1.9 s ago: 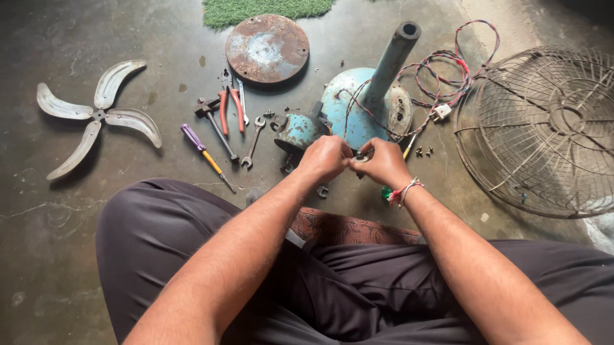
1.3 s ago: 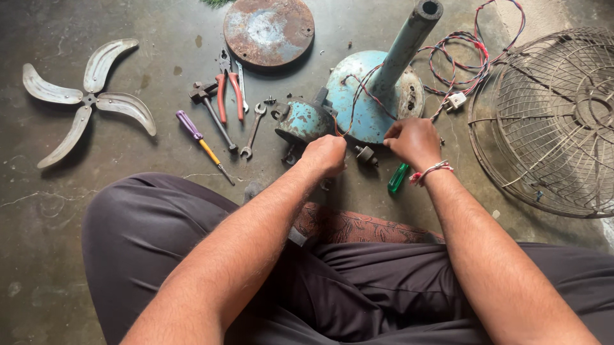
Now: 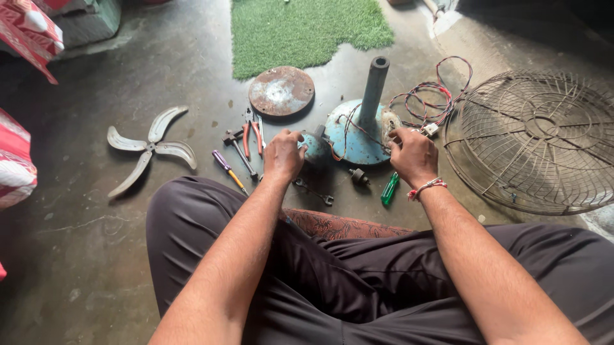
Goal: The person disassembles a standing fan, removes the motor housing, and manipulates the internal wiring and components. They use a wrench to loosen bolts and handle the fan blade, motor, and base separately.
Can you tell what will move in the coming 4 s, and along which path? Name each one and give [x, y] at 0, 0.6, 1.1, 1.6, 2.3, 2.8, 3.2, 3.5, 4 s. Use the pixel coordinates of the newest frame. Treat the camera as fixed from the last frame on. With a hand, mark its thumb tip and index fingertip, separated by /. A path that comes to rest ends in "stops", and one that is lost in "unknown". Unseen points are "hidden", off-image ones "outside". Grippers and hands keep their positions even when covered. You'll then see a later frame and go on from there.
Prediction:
left hand: [307, 147]/[302, 140] [315, 122]/[315, 101] [321, 130]/[315, 101] [316, 144]/[315, 115] [314, 149]/[314, 118] stops
right hand: [390, 143]/[391, 137] [383, 125]/[386, 108] [385, 131]/[394, 111] [377, 139]/[387, 115] [377, 140]/[386, 116] [374, 144]/[382, 119] stops

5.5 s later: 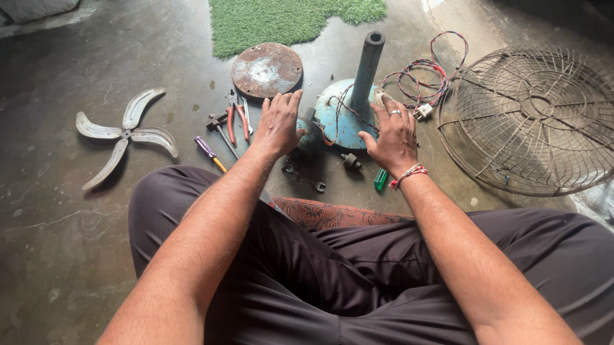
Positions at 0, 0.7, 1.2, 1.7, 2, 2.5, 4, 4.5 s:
left hand: [304, 133]/[299, 89] [309, 132]/[304, 89] [353, 99]/[351, 83] [411, 90]/[414, 69] [413, 104]/[417, 80] [399, 102]/[404, 78] [293, 124]/[284, 88] [303, 135]/[282, 103]
right hand: [362, 135]/[374, 104] [386, 128]/[409, 102] [442, 114]/[483, 88] [490, 100]/[534, 70] [461, 108]/[505, 89] [448, 104]/[494, 84] [352, 132]/[354, 96] [341, 142]/[345, 113]

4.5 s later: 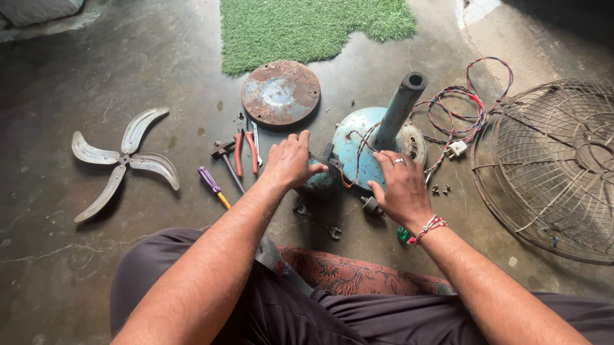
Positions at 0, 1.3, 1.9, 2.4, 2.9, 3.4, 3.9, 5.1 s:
small metal rotor with shaft: [370, 205] [370, 205] [370, 205] [370, 205] [370, 205] [376, 200] [377, 200] [372, 182]
left hand: [327, 171]/[304, 134] [329, 179]/[298, 144] [330, 172]/[302, 158] [328, 173]/[303, 159] [336, 182]/[305, 159] [332, 186]/[304, 162] [314, 193]/[302, 160] [306, 189]/[310, 147]
right hand: [371, 185]/[378, 154] [362, 205]/[373, 185] [343, 120]/[335, 114] [346, 115]/[335, 109] [351, 154]/[343, 144] [371, 202]/[386, 190] [372, 211]/[382, 194] [367, 193]/[376, 176]

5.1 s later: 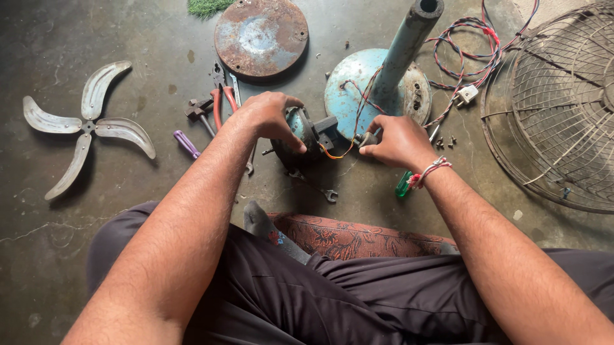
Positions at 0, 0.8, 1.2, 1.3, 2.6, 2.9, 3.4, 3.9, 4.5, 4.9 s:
small metal rotor with shaft: [369, 141] [362, 136] [363, 137] [363, 137] [371, 139] [372, 137] [369, 136] [370, 137] [357, 122] [355, 125]
left hand: [296, 153]/[298, 105] [297, 156]/[298, 106] [299, 151]/[291, 99] [300, 150]/[285, 98] [313, 137]/[276, 126] [306, 131]/[289, 127] [298, 128]/[287, 124] [300, 130]/[289, 123] [305, 134]/[291, 121] [309, 138]/[290, 120]
right hand: [364, 153]/[373, 133] [356, 148]/[365, 128] [356, 149]/[366, 129] [355, 149]/[366, 130] [364, 151]/[375, 129] [365, 148]/[376, 125] [362, 147]/[374, 126] [362, 149]/[373, 127] [355, 134]/[357, 112] [356, 137]/[352, 118]

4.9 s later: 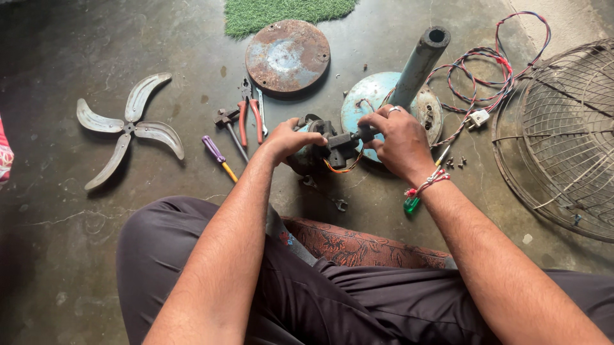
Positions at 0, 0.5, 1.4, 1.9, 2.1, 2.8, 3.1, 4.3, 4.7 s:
small metal rotor with shaft: [366, 133] [363, 134] [372, 141] [391, 150] [373, 164] [361, 161] [363, 149] [350, 147] [349, 138]
left hand: [321, 144]/[305, 126] [322, 144]/[300, 122] [325, 147]/[300, 119] [320, 145]/[296, 121] [321, 143]/[294, 122] [312, 129]/[288, 128] [310, 123]/[290, 131] [313, 118]/[305, 129] [325, 121]/[303, 139]
right hand: [366, 144]/[363, 126] [358, 140]/[368, 127] [368, 153]/[371, 132] [381, 158]/[386, 152] [369, 177]/[377, 157] [355, 171]/[367, 155] [354, 157]/[366, 145] [335, 158]/[340, 139] [343, 148]/[347, 129]

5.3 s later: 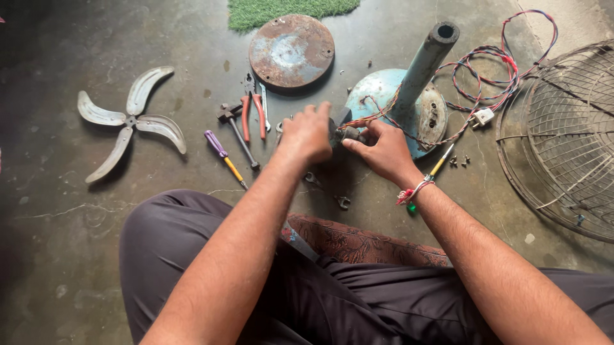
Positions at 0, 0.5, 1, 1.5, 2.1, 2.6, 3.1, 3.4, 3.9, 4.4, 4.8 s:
blue fan motor housing: [331, 137] [329, 137] [317, 139] [310, 132] [316, 139] [319, 139] [331, 138] stops
left hand: [324, 152]/[319, 106] [312, 160]/[330, 124] [316, 159]/[309, 112] [312, 144]/[298, 105] [305, 163]/[314, 116] [312, 162]/[320, 114] [325, 159]/[330, 112] stops
right hand: [347, 143]/[353, 125] [348, 140]/[351, 129] [352, 145]/[361, 136] [351, 148]/[359, 137] [347, 146]/[354, 130] [347, 151]/[350, 128] [371, 143]/[370, 126] [367, 142]/[372, 132] [367, 130]/[380, 138] [369, 128]/[382, 149] [364, 142]/[373, 130]

